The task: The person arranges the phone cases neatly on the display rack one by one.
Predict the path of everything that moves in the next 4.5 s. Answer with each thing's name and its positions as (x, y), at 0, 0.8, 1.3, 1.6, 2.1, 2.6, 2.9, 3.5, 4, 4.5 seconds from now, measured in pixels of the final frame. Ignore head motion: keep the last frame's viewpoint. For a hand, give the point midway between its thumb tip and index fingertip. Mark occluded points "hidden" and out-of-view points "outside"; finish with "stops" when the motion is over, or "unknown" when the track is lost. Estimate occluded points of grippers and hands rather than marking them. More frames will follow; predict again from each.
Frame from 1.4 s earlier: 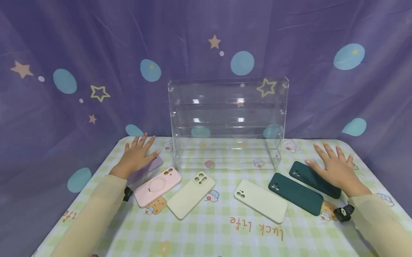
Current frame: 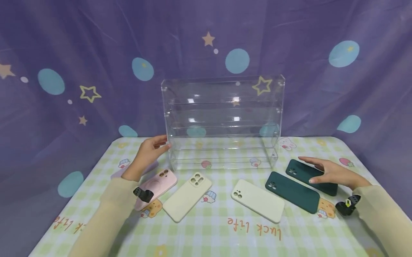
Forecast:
dark green phone case: (312, 177) (312, 177) (312, 177) (312, 177) (313, 177) (320, 180) (320, 172) (320, 127) (291, 87) (284, 51)
right hand: (300, 168) (301, 170) (299, 171) (298, 172) (299, 166) (305, 163) (310, 156) (322, 113) (301, 74) (294, 36)

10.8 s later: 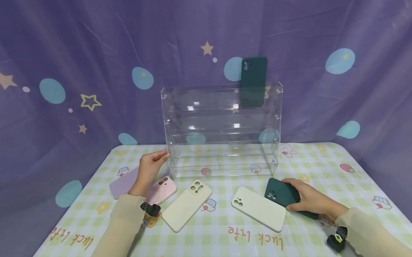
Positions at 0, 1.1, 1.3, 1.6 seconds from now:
dark green phone case: (292, 198) (293, 187) (277, 164) (252, 137)
right hand: (278, 192) (283, 174) (276, 154) (257, 126)

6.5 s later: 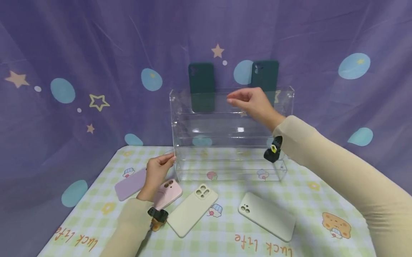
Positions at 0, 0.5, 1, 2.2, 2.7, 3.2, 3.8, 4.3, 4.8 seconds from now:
white phone case with two lens holes: (267, 216) (267, 216) (267, 216) (267, 216) (267, 216) (267, 216) (265, 215) (273, 206) (271, 177)
right hand: (223, 100) (251, 159) (258, 194) (255, 209) (255, 209) (254, 209) (254, 205) (262, 188) (268, 165)

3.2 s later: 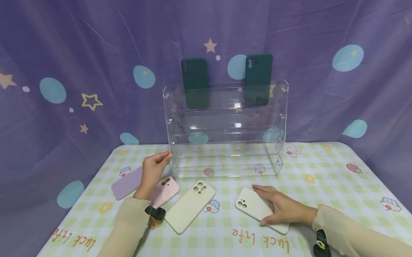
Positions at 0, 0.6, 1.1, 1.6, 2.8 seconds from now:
white phone case with two lens holes: (262, 211) (262, 210) (269, 201) (267, 172) (261, 85)
right hand: (251, 204) (251, 200) (259, 183) (264, 160) (265, 76)

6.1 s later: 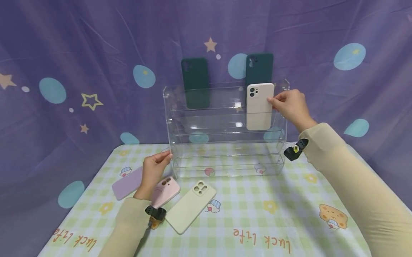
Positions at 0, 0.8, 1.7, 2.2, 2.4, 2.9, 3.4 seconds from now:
left hand: (167, 153) (167, 153) (164, 154) (183, 182) (186, 187) (187, 191) (189, 195)
right hand: (266, 101) (267, 99) (282, 132) (279, 144) (278, 147) (279, 152) (278, 152)

